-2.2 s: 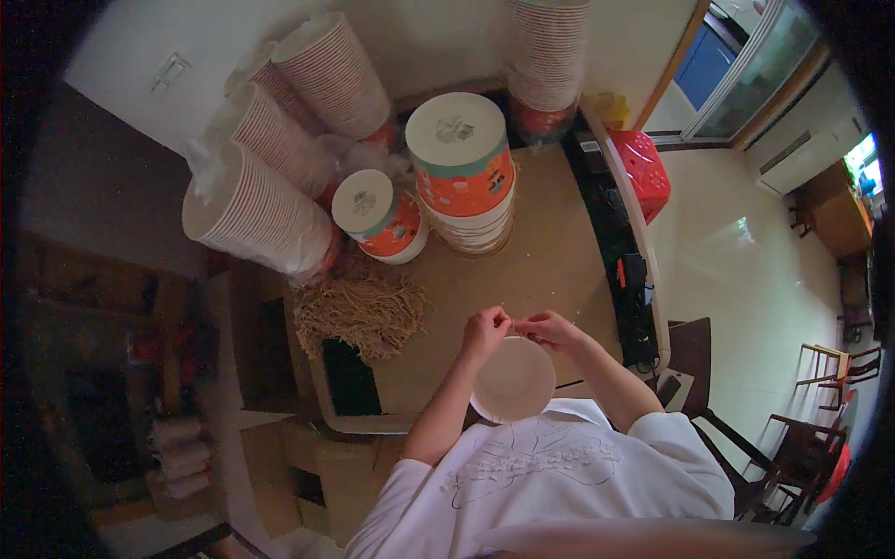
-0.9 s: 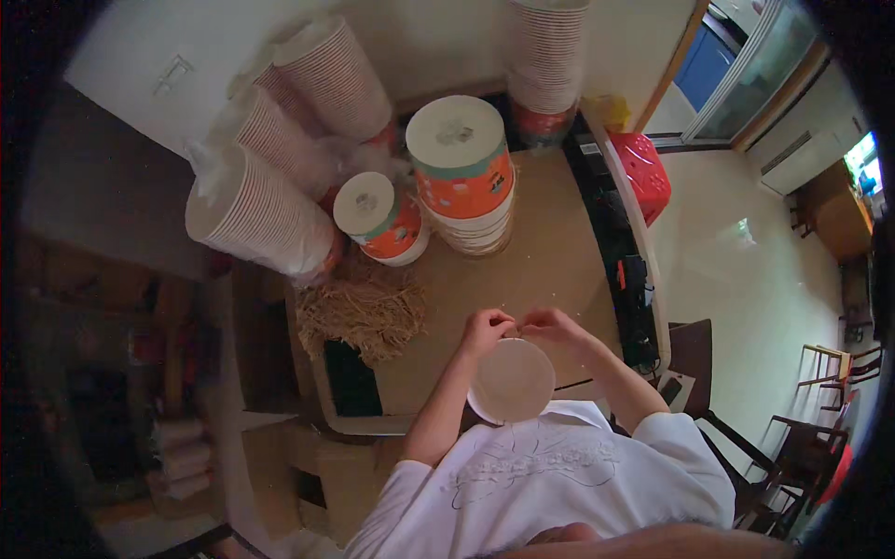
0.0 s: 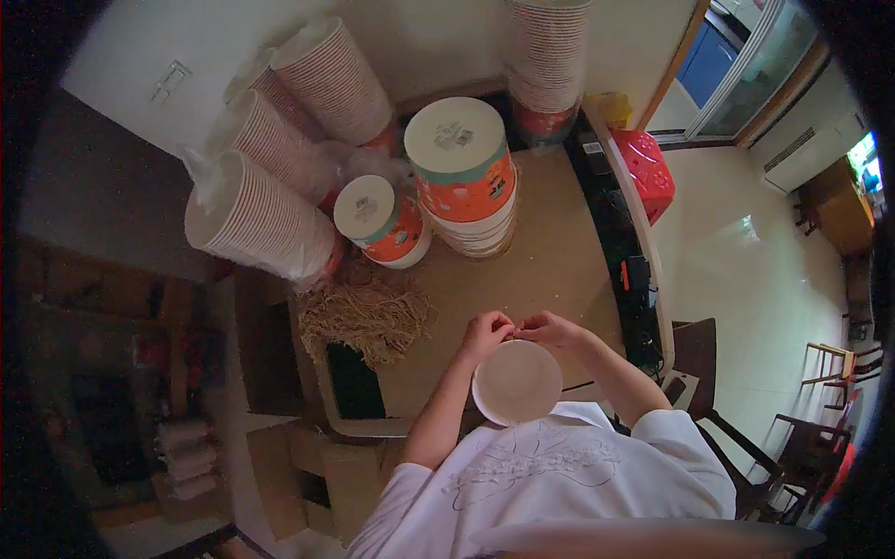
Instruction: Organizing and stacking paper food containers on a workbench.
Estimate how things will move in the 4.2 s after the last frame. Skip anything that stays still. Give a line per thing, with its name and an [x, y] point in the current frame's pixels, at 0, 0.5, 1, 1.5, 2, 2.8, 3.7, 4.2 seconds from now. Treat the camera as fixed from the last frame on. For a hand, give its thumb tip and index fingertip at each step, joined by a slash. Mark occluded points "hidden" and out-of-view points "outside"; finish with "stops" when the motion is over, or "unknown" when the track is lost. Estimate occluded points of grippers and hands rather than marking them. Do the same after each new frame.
orange and teal paper bucket: [517, 382] [517, 382] [519, 381] [519, 380] [516, 361] [537, 164] [479, 114] [487, 136]
left hand: [510, 326]/[508, 326] [510, 327]/[507, 326] [514, 322]/[511, 314] [493, 338]/[493, 332] [467, 345]/[469, 343] [437, 243]/[411, 185] [467, 174]/[407, 153] [478, 202]/[423, 179]
right hand: [519, 335]/[516, 339] [520, 335]/[516, 339] [521, 336]/[515, 333] [513, 338]/[515, 336] [541, 331]/[543, 331] [621, 195]/[609, 156] [532, 153]/[532, 129] [545, 174]/[540, 138]

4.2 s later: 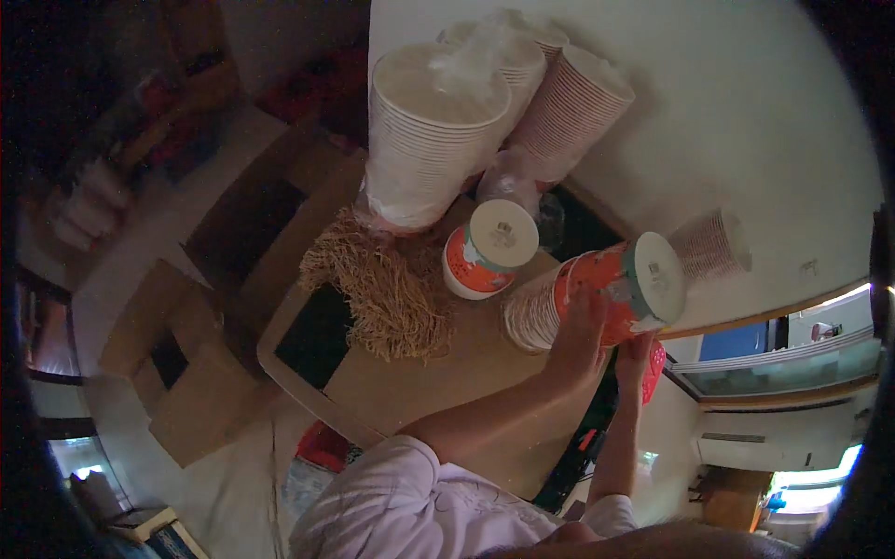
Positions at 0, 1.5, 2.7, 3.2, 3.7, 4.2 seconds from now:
left hand: [602, 335]/[602, 293] [615, 323]/[633, 312] [689, 511]/[690, 487] outside [430, 384]/[445, 378] [449, 258]/[450, 264]
right hand: [627, 344]/[647, 320] [596, 360]/[599, 351] [611, 365]/[616, 358] [523, 336]/[519, 328] [502, 296]/[504, 294] [493, 295]/[493, 298]

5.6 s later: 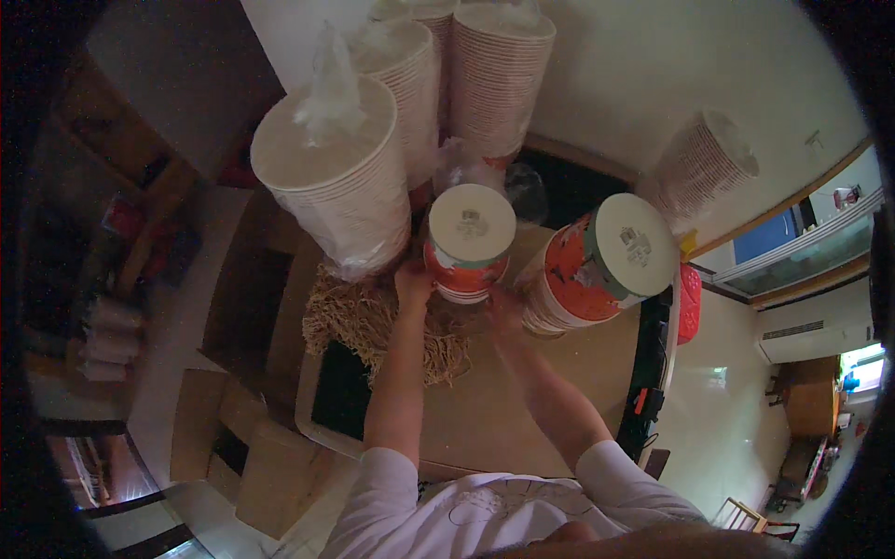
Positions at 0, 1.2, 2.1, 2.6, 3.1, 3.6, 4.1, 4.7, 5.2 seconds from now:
orange and teal paper bucket: [468, 238] [463, 228] [456, 227] [453, 238] [448, 211] [444, 207] [495, 399] [527, 404] [527, 404]
piece of brown twine: hidden hidden hidden hidden hidden hidden hidden [428, 373] [479, 442]
left hand: [432, 263]/[434, 268] [431, 261]/[426, 252] [424, 263]/[423, 251] [410, 258]/[411, 256] [412, 254]/[413, 254] [413, 254]/[414, 247] [400, 359]/[397, 352] [428, 389]/[425, 388] [491, 487]/[492, 482]
right hand: [492, 288]/[499, 287] [493, 279]/[494, 284] [479, 290]/[481, 291] [482, 279]/[483, 283] [491, 267]/[490, 275] [497, 267]/[493, 270] [539, 431]/[538, 425] [561, 447]/[560, 438] [520, 471]/[511, 471]

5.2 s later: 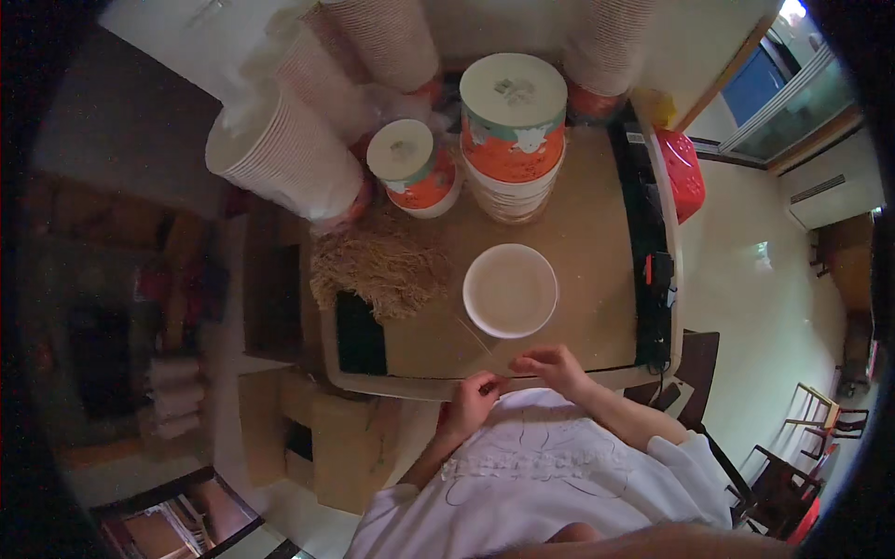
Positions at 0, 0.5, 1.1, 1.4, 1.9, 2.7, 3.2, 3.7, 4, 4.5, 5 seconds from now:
orange and teal paper bucket: [510, 291] [510, 291] [510, 291] [510, 291] [510, 291] [534, 317] stops
piece of brown twine: [477, 340] [506, 382] [510, 329] [518, 333] [499, 313] [501, 288] [496, 290] [505, 289] stops
left hand: [501, 386]/[501, 380] [519, 398]/[523, 389] [499, 337]/[498, 326] [516, 332]/[514, 321] [493, 308]/[494, 304] [498, 294]/[504, 279] [496, 296]/[498, 282] [489, 283]/[495, 275] [490, 282]/[499, 274] [491, 283]/[501, 275] [499, 286]/[505, 278]
right hand: [522, 362]/[516, 365] [515, 397]/[505, 373] [536, 317]/[525, 302] [539, 307]/[523, 293] [511, 315]/[509, 316] [583, 363]/[576, 353] [589, 345]/[584, 332] [516, 301]/[516, 298] [515, 301]/[513, 296] stops

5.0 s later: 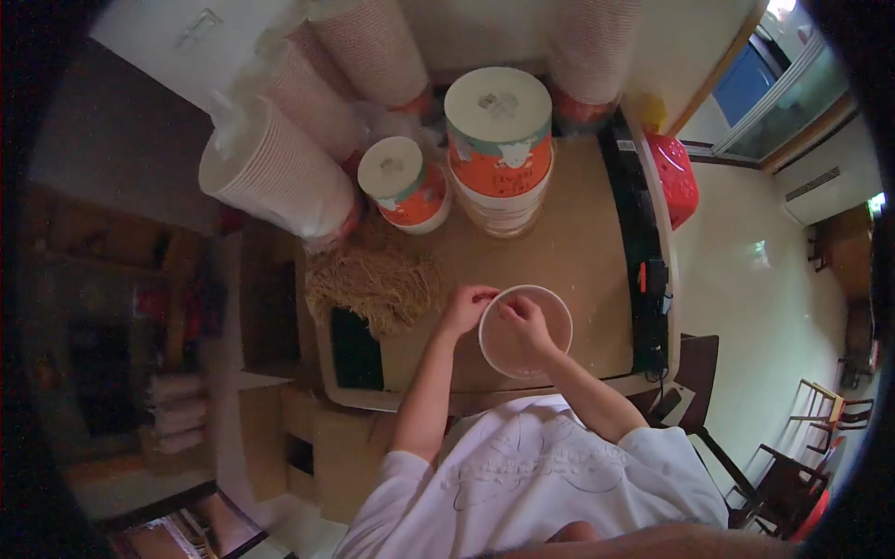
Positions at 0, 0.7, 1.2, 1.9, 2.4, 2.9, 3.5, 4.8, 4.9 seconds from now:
piece of brown twine: [498, 300] [498, 301] [501, 299] [497, 302] [505, 318] [502, 311] stops
left hand: [491, 300]/[497, 292] [491, 301]/[497, 295] [492, 296]/[498, 290] [490, 297]/[494, 292] [501, 324]/[506, 317] [498, 309]/[493, 311] [483, 293]/[489, 289] [493, 307]/[501, 301] [494, 307]/[501, 302]
right hand: [505, 308]/[503, 306] [503, 307]/[500, 307] [507, 306]/[504, 308] [507, 310]/[501, 312] [510, 320]/[503, 328] [507, 315]/[508, 313] stops

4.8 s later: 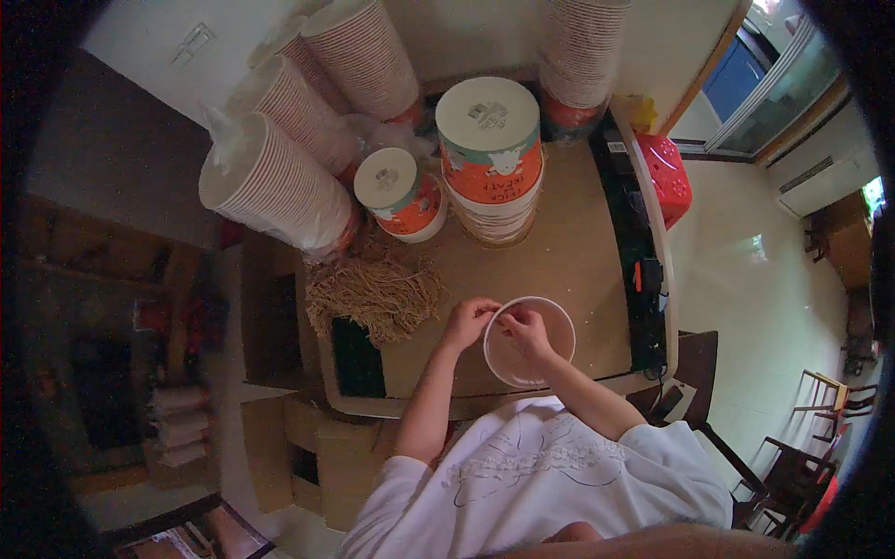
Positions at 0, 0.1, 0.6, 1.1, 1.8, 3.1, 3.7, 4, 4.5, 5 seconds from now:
piece of brown twine: [499, 313] [500, 312] [487, 307] [504, 313] [504, 329] [517, 373] [493, 351] [496, 349] stops
left hand: [490, 312]/[498, 306] [492, 312]/[498, 308] [485, 299]/[489, 296] [489, 302]/[491, 301] [488, 308]/[486, 315] [514, 396]/[512, 392] [482, 340]/[482, 339] [477, 340]/[478, 338] [481, 339]/[485, 337] [491, 342]/[496, 338]
right hand: [504, 316]/[500, 316] [505, 316]/[501, 316] [486, 311]/[480, 304] [525, 310]/[521, 305] [528, 344]/[524, 340] [521, 322]/[515, 330] [506, 354]/[504, 354] [510, 352]/[508, 353] [510, 357]/[510, 358] [509, 352]/[510, 349]

